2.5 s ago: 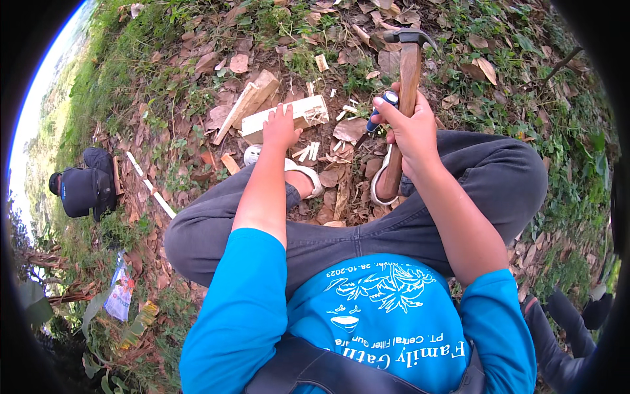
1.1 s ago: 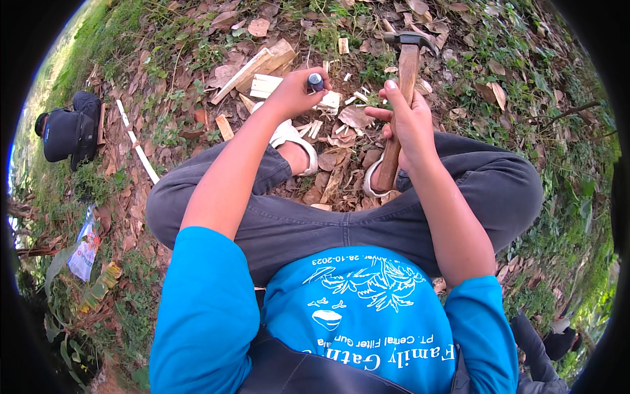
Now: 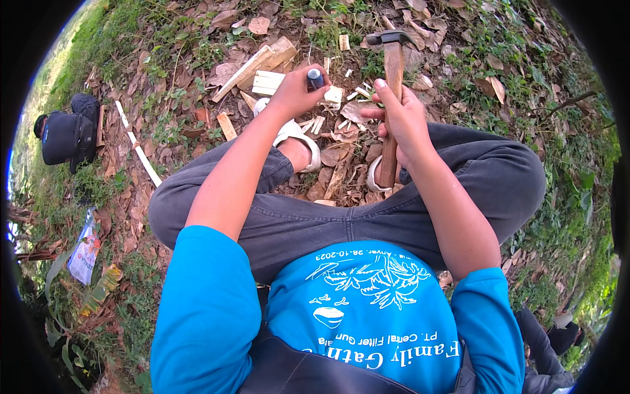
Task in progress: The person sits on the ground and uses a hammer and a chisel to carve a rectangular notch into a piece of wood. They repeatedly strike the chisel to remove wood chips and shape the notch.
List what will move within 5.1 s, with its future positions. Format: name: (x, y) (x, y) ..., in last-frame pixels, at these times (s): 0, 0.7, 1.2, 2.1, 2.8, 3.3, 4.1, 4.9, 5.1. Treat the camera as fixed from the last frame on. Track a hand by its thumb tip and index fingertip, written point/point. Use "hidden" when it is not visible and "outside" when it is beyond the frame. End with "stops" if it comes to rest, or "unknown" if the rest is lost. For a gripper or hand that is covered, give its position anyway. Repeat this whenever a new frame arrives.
claw hammer with wooden handle: (393, 91) (379, 86) (360, 89) (360, 94) (401, 76) (416, 81) (436, 76) (437, 75) (454, 84)
chisel with blue handle: (315, 79) (316, 84) (323, 81) (318, 79) (333, 50) (333, 61) (317, 67) (387, 62) (415, 81)
left hand: (328, 88)/(326, 82) (331, 88)/(328, 82) (335, 88)/(331, 82) (328, 87)/(325, 81) (339, 53)/(325, 39) (346, 53)/(341, 42) (332, 63)/(329, 73) (397, 77)/(390, 71) (415, 108)/(415, 92)
right hand: (378, 80)/(379, 88) (367, 92)/(368, 91) (357, 118)/(359, 93) (362, 115)/(365, 97) (393, 91)/(384, 82) (411, 92)/(399, 85) (433, 80)/(412, 67) (417, 77)/(419, 69) (429, 76)/(436, 72)

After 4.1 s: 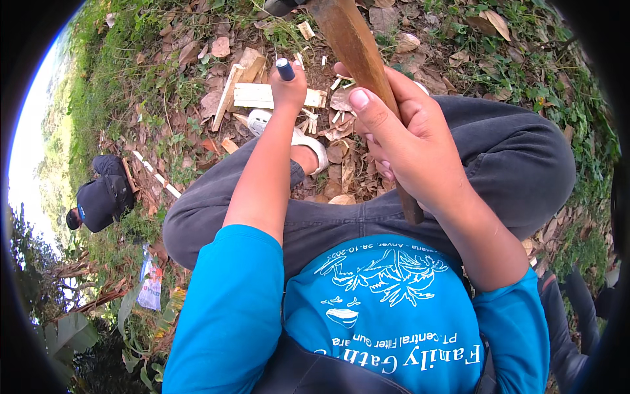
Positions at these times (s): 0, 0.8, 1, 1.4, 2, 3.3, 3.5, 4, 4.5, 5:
claw hammer with wooden handle: (368, 71) (384, 56) (412, 60) (398, 62) (401, 66) (399, 76) (394, 78) (396, 81) (395, 83) (386, 78)
chisel with blue handle: (285, 73) (342, 48) (373, 65) (366, 84) (369, 91) (370, 95) (367, 98) (370, 101) (370, 102) (363, 104)
pale notched wood block: (279, 97) (279, 97) (279, 97) (279, 97) (286, 82) (291, 95) (290, 94) (290, 88) stops
left hand: (298, 63)/(301, 73) (358, 61)/(351, 56) (381, 100)/(379, 77) (373, 98)/(386, 67) (310, 96)/(286, 70) (336, 84)/(332, 81) (331, 86)/(327, 81) (314, 77)/(309, 69) (308, 70)/(309, 59) (287, 58)/(290, 60)
right hand: (353, 89)/(339, 68) (352, 76)/(363, 54) (369, 66)/(387, 48) (358, 74)/(380, 51) (356, 80)/(379, 57) (354, 89)/(377, 62) (350, 93)/(371, 66) (354, 95)/(375, 73) (352, 98)/(374, 73) (348, 101)/(367, 78)

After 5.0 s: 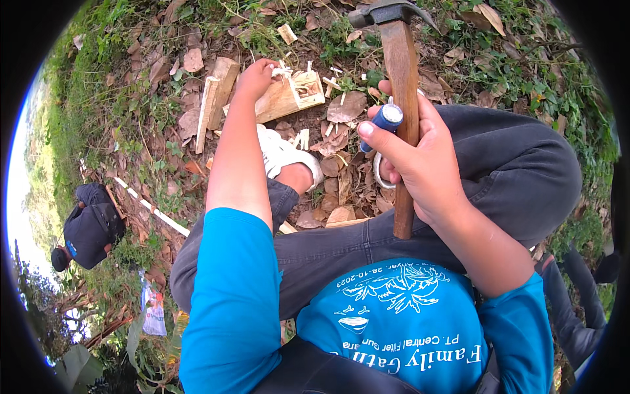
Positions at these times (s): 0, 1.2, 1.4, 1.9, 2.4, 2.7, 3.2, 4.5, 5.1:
claw hammer with wooden handle: (405, 98) (400, 100) (403, 99) (400, 99) (400, 100) (395, 104) (392, 106) (395, 105) (389, 105)
chisel with blue handle: (379, 128) (376, 138) (377, 135) (378, 137) (376, 141) (370, 144) stops
left hand: (273, 62)/(277, 64) (314, 93)/(310, 84) (309, 87)/(303, 80) (303, 69)/(297, 68) (315, 83)/(307, 78) (314, 97)/(308, 88) (310, 110)/(308, 93) (310, 95)/(306, 92) (299, 56)/(293, 51)
right hand: (365, 128)/(380, 95) (361, 138)/(375, 102) (362, 135)/(379, 95) (363, 132)/(378, 101) (358, 141)/(375, 98) (354, 145)/(371, 100) (352, 146)/(368, 101) (356, 144)/(372, 100) (349, 145)/(367, 102)

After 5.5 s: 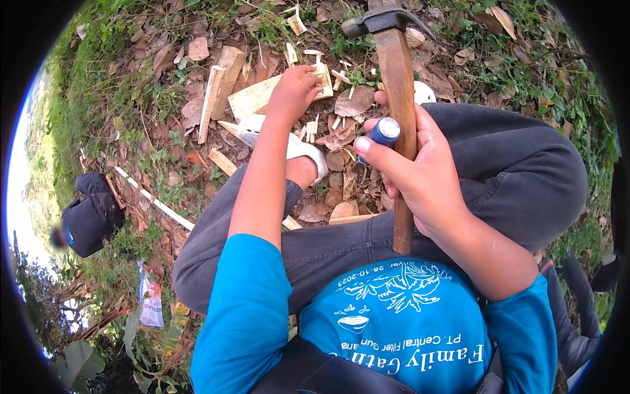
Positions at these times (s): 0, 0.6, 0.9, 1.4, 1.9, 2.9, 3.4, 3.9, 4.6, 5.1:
claw hammer with wooden handle: (402, 103) (401, 102) (403, 102) (404, 102) (403, 103) (449, 73) (445, 58) (361, 97) (361, 103) (360, 104)
chisel with blue handle: (376, 139) (379, 139) (378, 138) (379, 139) (378, 141) (417, 86) (393, 39) stops
left hand: (320, 88)/(318, 79) (316, 83)/(317, 78) (321, 84)/(319, 80) (322, 86)/(320, 84) (317, 76)/(314, 75) (218, 115)/(221, 106) (276, 94)/(275, 90) (271, 102)/(269, 97) (272, 97)/(268, 94) (267, 92)/(261, 91)
right hand: (362, 142)/(375, 103) (363, 141)/(377, 104) (365, 142)/(378, 103) (363, 143)/(378, 97) (361, 145)/(377, 99) (422, 54)/(433, 59) (428, 37)/(433, 45) (347, 93)/(354, 99) (348, 103)/(354, 104) (346, 102)/(352, 105)

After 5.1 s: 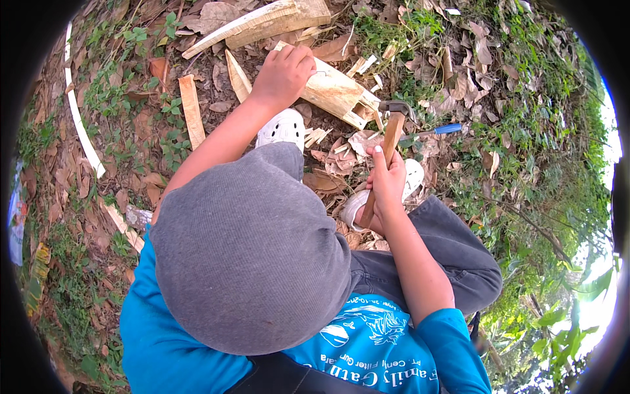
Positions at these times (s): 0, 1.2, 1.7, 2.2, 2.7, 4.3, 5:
claw hammer with wooden handle: (386, 156) (352, 118) (359, 117) (354, 124) (354, 125) (350, 125) (347, 121)
left hand: (312, 71)/(309, 65) (309, 75)/(307, 73) (309, 75)/(309, 71) (309, 74)/(309, 69) (314, 79)/(313, 70) (321, 78)/(320, 76) (320, 77)/(320, 74)
right hand: (378, 146)/(375, 149) (341, 130)/(345, 120) (349, 128)/(356, 113) (344, 133)/(349, 122) (346, 133)/(344, 129) (343, 136)/(345, 126) (341, 131)/(344, 123)

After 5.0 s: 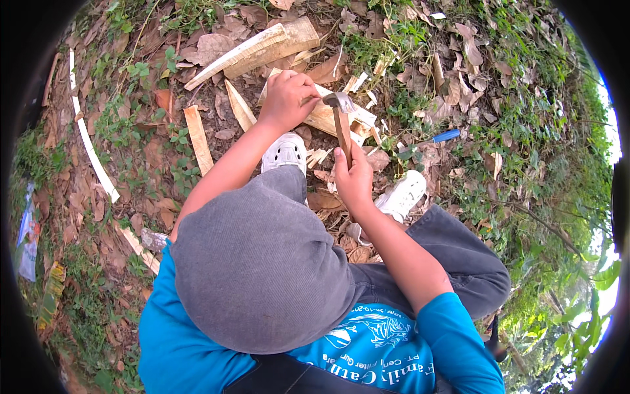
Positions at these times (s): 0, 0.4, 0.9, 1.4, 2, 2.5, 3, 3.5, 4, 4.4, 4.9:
claw hammer with wooden handle: (345, 140) (349, 138) (354, 135) (358, 137) (359, 148) (360, 147) (360, 125) (365, 120) (355, 123) (346, 126) (344, 124)
left hand: (316, 100)/(315, 96) (316, 98)/(314, 95) (314, 99)/(313, 97) (312, 102)/(310, 99) (317, 104)/(318, 103) (315, 84)/(312, 79) (311, 90)/(310, 85) (311, 88)/(311, 84) stops
right hand: (340, 150)/(343, 142) (342, 150)/(347, 138) (345, 151)/(348, 138) (346, 152)/(350, 139) (351, 154)/(354, 144) (352, 155)/(353, 146) (346, 142)/(348, 127) (352, 135)/(349, 129) (341, 139)/(345, 124) (337, 140)/(346, 124) (336, 137)/(344, 122)

